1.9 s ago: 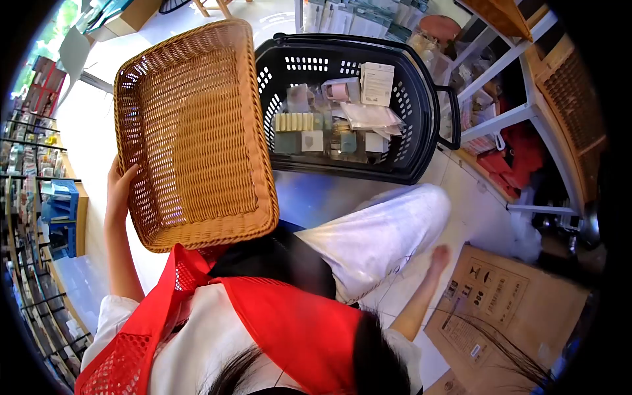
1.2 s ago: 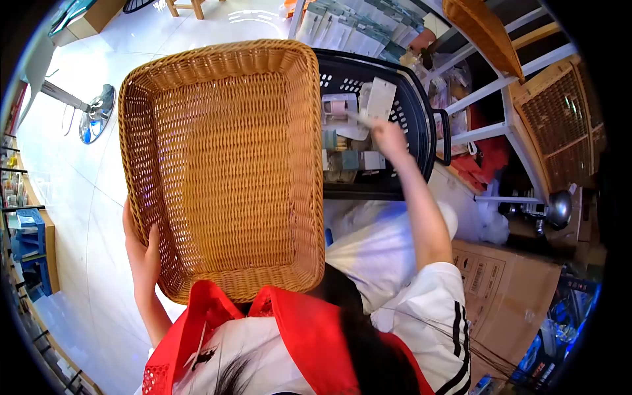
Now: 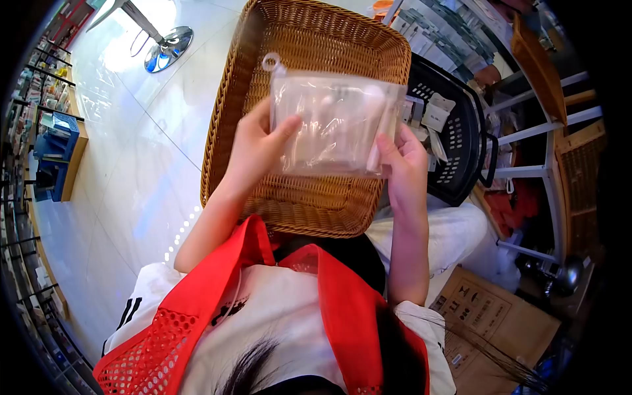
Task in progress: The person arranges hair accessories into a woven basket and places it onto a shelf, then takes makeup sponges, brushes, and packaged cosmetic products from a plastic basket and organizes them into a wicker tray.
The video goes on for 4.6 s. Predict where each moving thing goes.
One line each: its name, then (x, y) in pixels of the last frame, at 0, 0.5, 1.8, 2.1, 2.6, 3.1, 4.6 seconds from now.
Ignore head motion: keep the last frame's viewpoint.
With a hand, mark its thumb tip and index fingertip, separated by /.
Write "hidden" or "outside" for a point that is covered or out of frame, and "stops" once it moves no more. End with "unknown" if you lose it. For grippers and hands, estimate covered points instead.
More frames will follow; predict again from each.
brown wicker tray: (308, 118) (308, 120) (334, 127) (339, 127) (353, 122) stops
clear zip pouch of makeup brushes: (334, 125) (303, 57) (347, 72) (347, 72) (347, 72) (347, 72) (341, 71)
slim packaged makeup brushes: (436, 144) (436, 144) (434, 135) (445, 133) (342, 99) (338, 122) (392, 91)
left hand: (299, 120)/(292, 101) (235, 132)/(235, 104) (278, 124)/(288, 115) (288, 120)/(291, 115) (344, 108)/(361, 106) (335, 106)/(345, 103) (381, 99)/(377, 82)
right hand: (382, 131)/(379, 117) (335, 56)/(336, 56) (427, 145)/(431, 148) (453, 147)/(452, 150) (347, 163)/(378, 117) (375, 156)/(411, 130) (381, 131)/(397, 99)

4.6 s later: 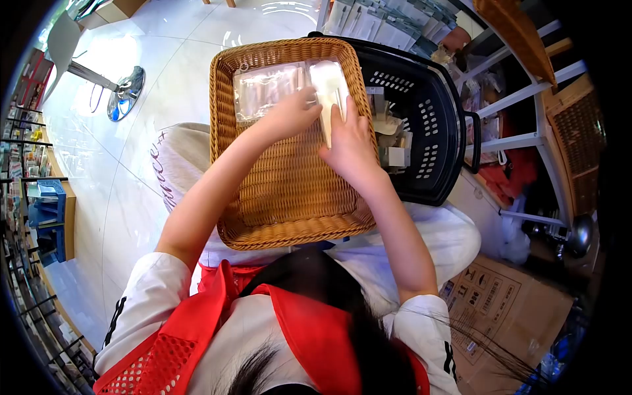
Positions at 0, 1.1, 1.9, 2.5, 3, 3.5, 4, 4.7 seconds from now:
clear zip pouch of makeup brushes: (270, 92) (287, 176) (288, 198) (290, 202) (274, 199) stops
slim packaged makeup brushes: (332, 99) (333, 150) (333, 160) (334, 155) (333, 173) stops
cream resealable cosmetic pouch: (388, 125) (388, 125) (388, 125) (388, 125) (388, 125) (372, 127) (435, 104) (333, 168)
left hand: (320, 112)/(314, 91) (280, 214)/(284, 155) (281, 234)/(290, 174) (294, 220)/(294, 168) (328, 192)/(321, 148) (321, 179)/(314, 139) (323, 148)/(329, 136) (321, 190)/(321, 157)
right hand: (328, 149)/(338, 107) (337, 210)/(344, 171) (332, 198)/(356, 170) (339, 181)/(364, 149) (364, 177)/(373, 179) (384, 121)/(390, 125) (456, 124)/(461, 112) (358, 205)/(357, 181)

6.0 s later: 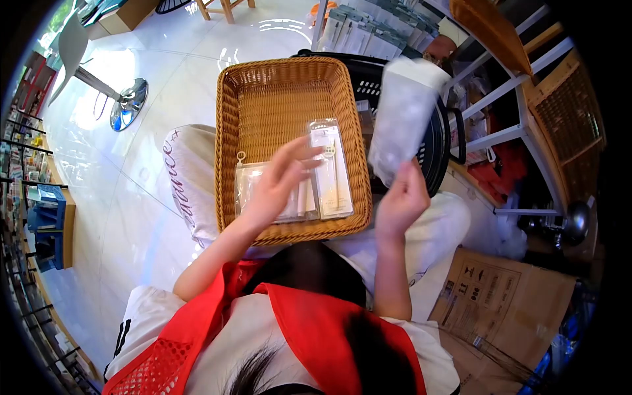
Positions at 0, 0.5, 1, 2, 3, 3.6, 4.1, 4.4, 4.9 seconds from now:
brown wicker tray: (291, 150) (291, 150) (291, 150) (291, 150) (282, 145) stops
cream resealable cosmetic pouch: (403, 120) (306, 121) (302, 104) (296, 100) (267, 109) stops
boxed pink makeup sponge: hidden hidden hidden (398, 119) (386, 118) (394, 103) (337, 95) (275, 130) (267, 125)
left hand: (299, 160)/(305, 136) (286, 139)/(294, 132) (297, 109)/(297, 76) (294, 122)/(307, 88) (363, 210)/(360, 187) (369, 201)/(373, 184) (316, 106)/(316, 98) (250, 126)/(247, 123) (237, 144)/(223, 118)
right hand: (403, 165)/(401, 154) (346, 186)/(361, 159) (366, 198)/(377, 175) (362, 199)/(366, 173) (380, 130)/(385, 128) (405, 109)/(403, 106) (349, 130)/(347, 98) (299, 137)/(301, 122) (281, 141)/(294, 120)

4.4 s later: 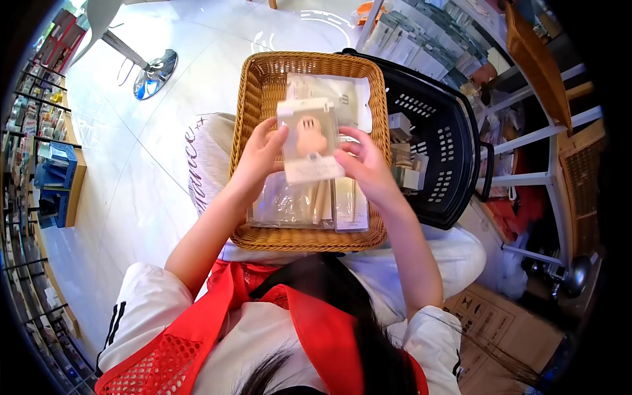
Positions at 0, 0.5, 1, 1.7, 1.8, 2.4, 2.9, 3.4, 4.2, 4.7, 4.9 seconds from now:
cream resealable cosmetic pouch: (334, 100) (334, 100) (326, 104) (192, 85) (177, 95) (174, 111) (180, 108) (194, 98) (221, 82) (245, 93) (246, 102)
boxed pink makeup sponge: (311, 140) (302, 130) (381, 109) (299, 99) (287, 100) (277, 133) (278, 101) (276, 98) (277, 93) (278, 100) (278, 100)
left hand: (283, 128)/(279, 122) (265, 144)/(254, 113) (325, 112)/(315, 76) (149, 99)/(160, 91) (136, 119)/(148, 105) (139, 141)/(152, 123) (145, 138)/(159, 121) unknown
right hand: (335, 152)/(338, 133) (312, 148)/(329, 127) (390, 133)/(390, 124) (311, 112)/(322, 93) (295, 111)/(309, 92) (289, 147)/(293, 129) (291, 109)/(301, 94) (277, 105)/(309, 81) (260, 111)/(266, 85) (421, 99)/(420, 99) (407, 141)/(407, 138)

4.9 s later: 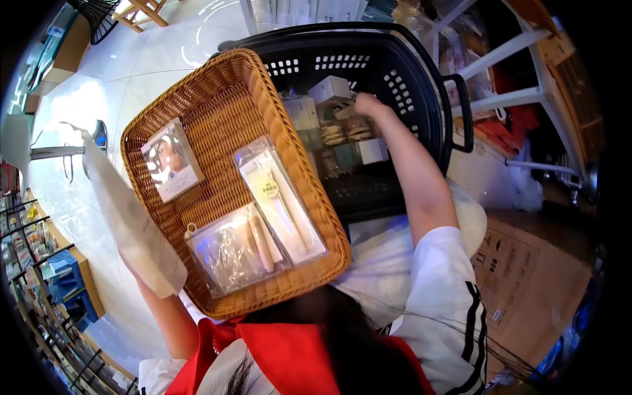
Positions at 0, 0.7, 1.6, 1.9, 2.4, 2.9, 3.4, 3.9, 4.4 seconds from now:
cream resealable cosmetic pouch: (128, 217) (113, 219) (94, 263) (99, 254) (103, 247) (99, 251) (103, 251) stops
boxed pink makeup sponge: (348, 109) (362, 95) (200, 131) (193, 141) (192, 139) (195, 136) (195, 134) (191, 140) (185, 149)
left hand: (121, 211)/(118, 195) (118, 213)/(111, 201) (103, 280)/(103, 266) (108, 274)/(109, 260) (112, 270)/(113, 255) (109, 272)/(109, 259) (111, 274)/(107, 257) (113, 273)/(111, 256) (113, 271)/(114, 256)
right hand: (352, 106)/(353, 99) (370, 95)/(372, 77) (228, 139)/(232, 116) (215, 156)/(208, 111) (199, 182)/(174, 134) (190, 183)/(149, 144) (187, 178)/(142, 154) (214, 165)/(169, 113) (204, 154)/(177, 106)

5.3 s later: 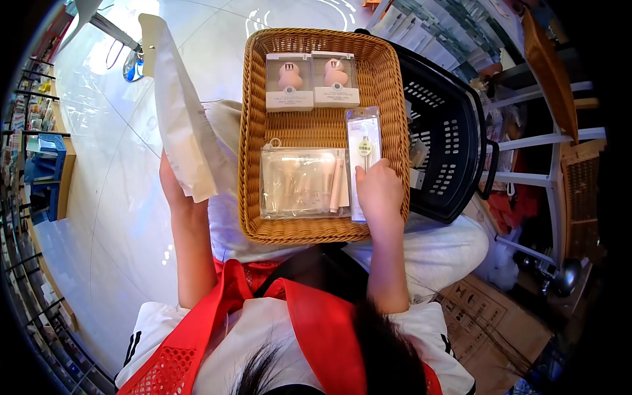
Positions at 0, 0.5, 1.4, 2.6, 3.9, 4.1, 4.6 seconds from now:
clear zip pouch of makeup brushes: (304, 183) (304, 183) (304, 183) (304, 183) (306, 179) (292, 156) (310, 181)
slim packaged makeup brushes: (365, 161) (363, 160) (311, 126) (340, 125) stops
cream resealable cosmetic pouch: (180, 111) (183, 110) (171, 108) (348, 145) (369, 158) (359, 172) (364, 158)
left hand: (172, 142)/(184, 126) (173, 143)/(185, 125) (168, 138)/(179, 125) (308, 154)/(316, 155) (285, 199)/(298, 170) (270, 201)/(278, 163) (308, 222)/(332, 187)
right hand: (357, 170)/(379, 173) (364, 163)/(387, 164) (330, 122)/(324, 103) (392, 155)/(392, 121) (367, 202)/(392, 174) (359, 208)/(385, 178) (367, 219)/(378, 184)

